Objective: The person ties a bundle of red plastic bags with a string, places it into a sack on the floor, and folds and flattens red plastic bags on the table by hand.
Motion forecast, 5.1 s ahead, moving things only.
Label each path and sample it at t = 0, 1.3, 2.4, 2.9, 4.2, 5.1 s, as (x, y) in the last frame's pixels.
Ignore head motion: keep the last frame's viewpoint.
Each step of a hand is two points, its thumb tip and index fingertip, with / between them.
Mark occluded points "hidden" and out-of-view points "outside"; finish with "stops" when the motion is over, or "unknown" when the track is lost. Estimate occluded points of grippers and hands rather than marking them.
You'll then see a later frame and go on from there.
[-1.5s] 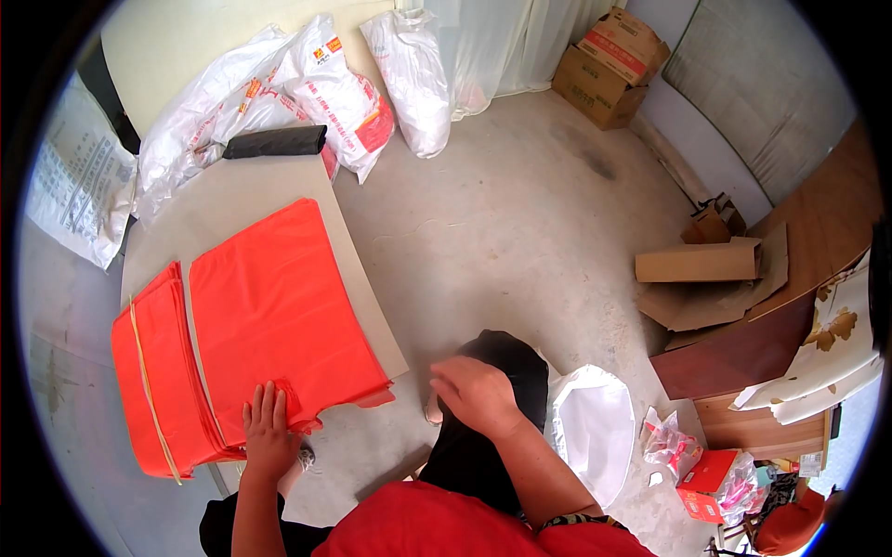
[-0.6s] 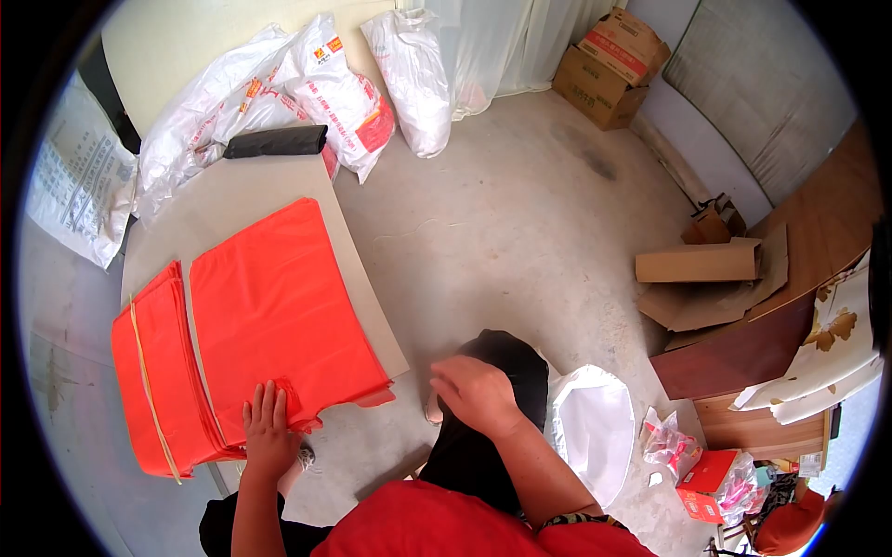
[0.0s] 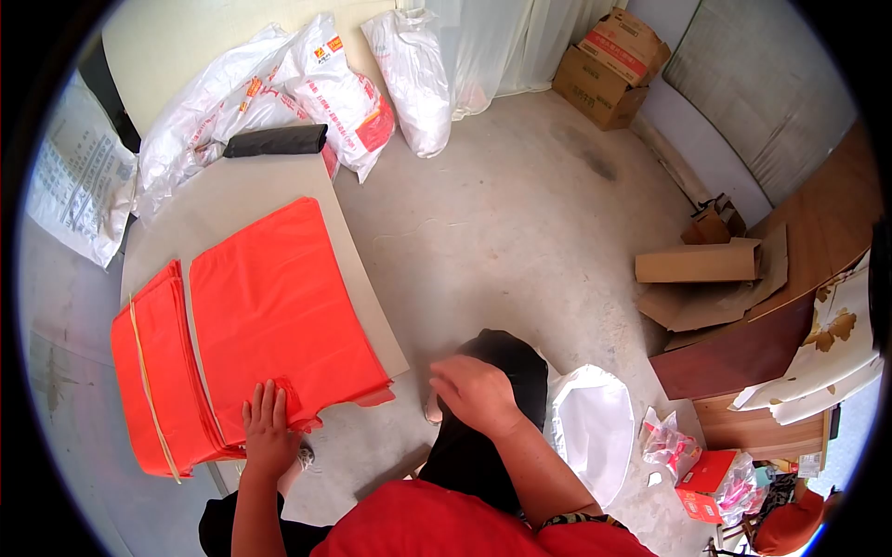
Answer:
right hand: (437, 381)/(438, 369) (436, 382)/(437, 369) (436, 383)/(438, 369) (435, 382)/(436, 370) (400, 502)/(404, 500) (400, 380)/(398, 374)

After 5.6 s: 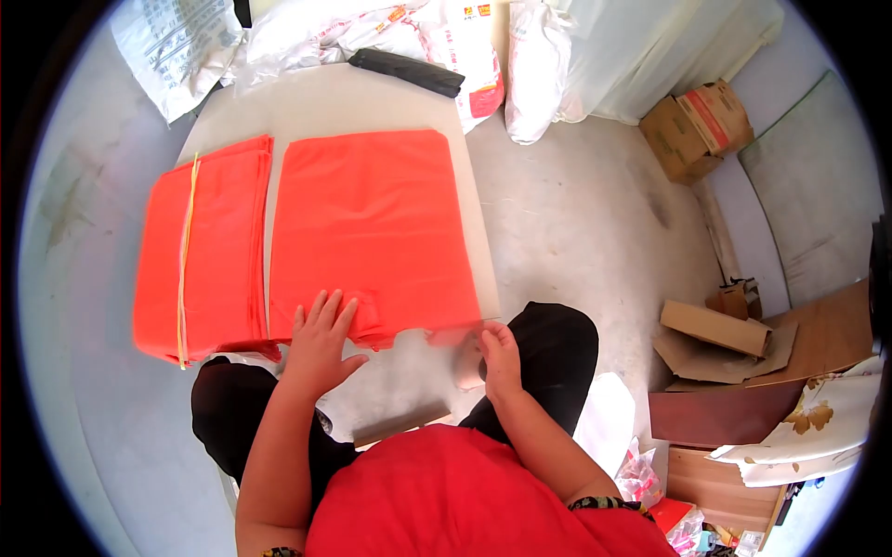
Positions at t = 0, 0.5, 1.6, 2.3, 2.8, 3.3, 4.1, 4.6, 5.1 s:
left hand: (360, 360)/(351, 302) (360, 364)/(353, 306) (363, 347)/(351, 300) (366, 335)/(357, 296) (364, 339)/(357, 296) (340, 334)/(354, 299) (353, 337)/(347, 297) (356, 342)/(358, 303) (347, 329)/(357, 297)
right hand: (483, 332)/(480, 326) (468, 339)/(476, 325) (374, 287)/(370, 280) (473, 282)/(464, 271) (443, 312)/(428, 300) (391, 339)/(365, 320) (375, 298)/(383, 301) (376, 292)/(383, 291) (375, 323)/(369, 313)

